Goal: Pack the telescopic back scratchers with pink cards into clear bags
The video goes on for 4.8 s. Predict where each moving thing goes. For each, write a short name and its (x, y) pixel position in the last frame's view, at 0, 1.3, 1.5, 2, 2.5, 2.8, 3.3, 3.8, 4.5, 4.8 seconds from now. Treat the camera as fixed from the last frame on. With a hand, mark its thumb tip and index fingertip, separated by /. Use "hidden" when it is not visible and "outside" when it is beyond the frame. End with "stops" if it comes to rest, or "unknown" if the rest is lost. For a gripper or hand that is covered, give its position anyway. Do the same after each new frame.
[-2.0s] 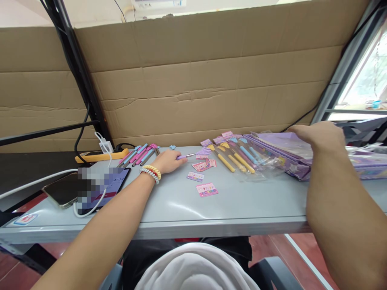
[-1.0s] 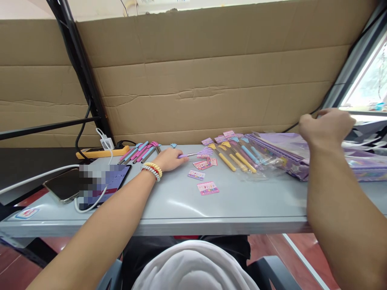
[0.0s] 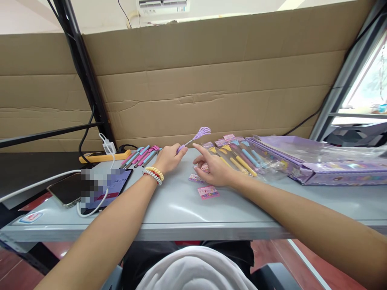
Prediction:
purple telescopic back scratcher: (186, 145) (212, 161) (211, 164) (209, 166) (215, 162) (215, 152) (216, 151) (213, 157) stops
clear plastic bag: (209, 151) (204, 152) (203, 152) (200, 154) (197, 150) (196, 142) (197, 153) stops
left hand: (187, 148)/(181, 157) (195, 165)/(200, 163) (193, 171)/(196, 168) (196, 171)/(200, 165) (195, 157)/(194, 161) (184, 145)/(185, 149) (190, 152)/(194, 156) (190, 151)/(189, 154) (185, 160)/(188, 148) (189, 161)/(193, 152)
right hand: (198, 169)/(191, 146) (200, 159)/(210, 157) (198, 162)/(208, 160) (196, 169)/(207, 164) (200, 165)/(212, 158) (205, 153)/(213, 149) (202, 158)/(214, 147) (205, 160)/(214, 157) (203, 159)/(214, 154) (203, 163)/(211, 155)

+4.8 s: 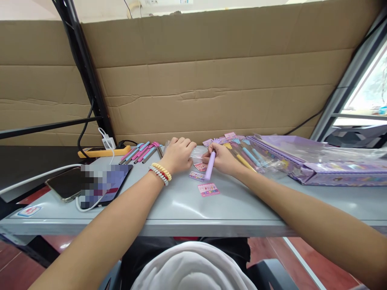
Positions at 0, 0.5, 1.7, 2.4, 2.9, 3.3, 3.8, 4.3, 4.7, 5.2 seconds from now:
purple telescopic back scratcher: (213, 155) (210, 158) (218, 147) (235, 138) (225, 140) (223, 139) (223, 139) (218, 142) (213, 145) (216, 144)
clear plastic bag: (196, 153) (185, 156) (177, 154) (172, 153) (174, 154) stops
left hand: (190, 158)/(194, 149) (201, 165)/(200, 156) (191, 156)/(185, 149) (190, 157)/(184, 151) (190, 157)/(184, 153) (190, 155)/(184, 151) (190, 157)/(185, 149) (190, 157)/(186, 150) stops
right hand: (203, 161)/(212, 153) (200, 162)/(210, 157) (214, 148)/(223, 154) (222, 136)/(224, 142) (223, 139)/(230, 139) (225, 137)/(230, 137) (226, 138)/(229, 137) (222, 141)/(223, 140) (221, 139)/(213, 143) (224, 135)/(218, 142)

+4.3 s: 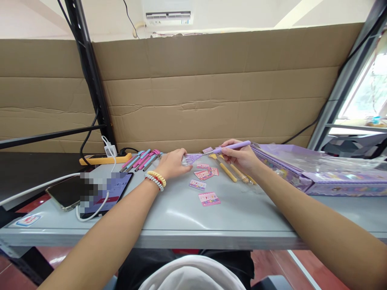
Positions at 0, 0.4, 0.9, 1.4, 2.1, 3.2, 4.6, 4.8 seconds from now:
purple telescopic back scratcher: (218, 151) (213, 154) (216, 152) (212, 156) (197, 163) (196, 160) (189, 160) (187, 160)
left hand: (191, 166)/(186, 158) (191, 164)/(187, 159) (191, 165)/(186, 160) (191, 166)/(188, 161) (193, 169)/(192, 163) (185, 167)/(190, 159) (186, 166)/(190, 158) (183, 165)/(187, 157)
right hand: (221, 150)/(223, 149) (220, 148)/(214, 152) (223, 144)/(218, 151) (216, 150)/(212, 156) (216, 151)/(206, 158) (215, 148)/(210, 156) (212, 155)/(206, 159) (212, 156)/(209, 163)

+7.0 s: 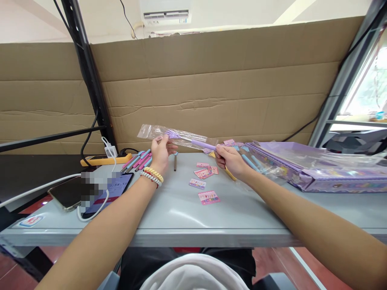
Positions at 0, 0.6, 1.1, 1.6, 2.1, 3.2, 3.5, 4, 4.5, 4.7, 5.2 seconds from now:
purple telescopic back scratcher: (192, 142) (188, 145) (188, 145) (188, 145) (188, 146) (186, 147) (186, 147) (186, 149) (186, 150) (187, 151) (183, 150)
clear plastic bag: (176, 137) (170, 137) (169, 136) (169, 136) (168, 136) (167, 137) (167, 137) (168, 137) (170, 139) (172, 140) (173, 141)
left hand: (169, 133)/(166, 138) (157, 129)/(160, 140) (159, 127)/(163, 138) (159, 127)/(164, 138) (158, 127)/(166, 139) (192, 145)/(188, 151) (193, 145)/(189, 152) (192, 145)/(189, 153) (191, 144)/(186, 153) stops
right hand: (216, 145)/(222, 158) (212, 151)/(219, 162) (210, 153)/(219, 164) (209, 154)/(217, 166) (208, 154)/(217, 165) (206, 159)/(215, 169) (205, 160)/(215, 170) (204, 165)/(211, 174) (203, 175)/(207, 177) (204, 178)/(208, 177) (205, 182)/(209, 163)

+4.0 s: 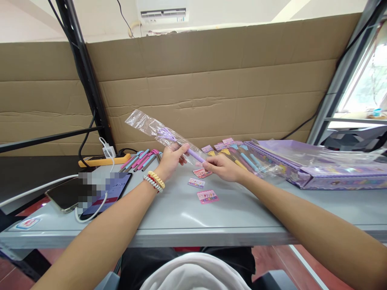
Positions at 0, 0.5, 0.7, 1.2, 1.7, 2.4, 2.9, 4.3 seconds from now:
clear plastic bag: (166, 137) (168, 139) (170, 140) (171, 141) (178, 140) (172, 142) (180, 141) (179, 146)
left hand: (190, 144)/(187, 152) (189, 144)/(185, 153) (188, 143)/(184, 153) (188, 145)/(183, 154) (201, 155)/(196, 161) (194, 153)/(192, 157) (205, 162)/(203, 166) (195, 154)/(193, 160)
right hand: (202, 164)/(210, 173) (201, 174)/(206, 176) (202, 177)/(207, 176) (204, 181)/(207, 162) (203, 177)/(200, 153) (200, 178)/(195, 155) (199, 178)/(196, 156) (199, 179)/(193, 167)

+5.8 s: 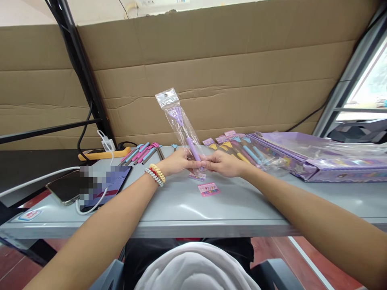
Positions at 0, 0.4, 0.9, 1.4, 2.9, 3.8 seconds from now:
purple telescopic back scratcher: (187, 138) (199, 135) (204, 134) (200, 140) (246, 151) (198, 137)
clear plastic bag: (183, 130) (198, 128) (203, 126) (198, 133) (245, 148) (201, 131)
left hand: (206, 166)/(207, 165) (207, 159)/(204, 156) (201, 161)/(201, 161) (202, 163)/(200, 164) (188, 163)/(187, 164) (204, 160)/(202, 155)
right hand: (200, 165)/(207, 173) (203, 157)/(214, 167) (202, 158)/(208, 167) (202, 159)/(211, 169) (250, 155)/(258, 154) (200, 158)/(209, 165)

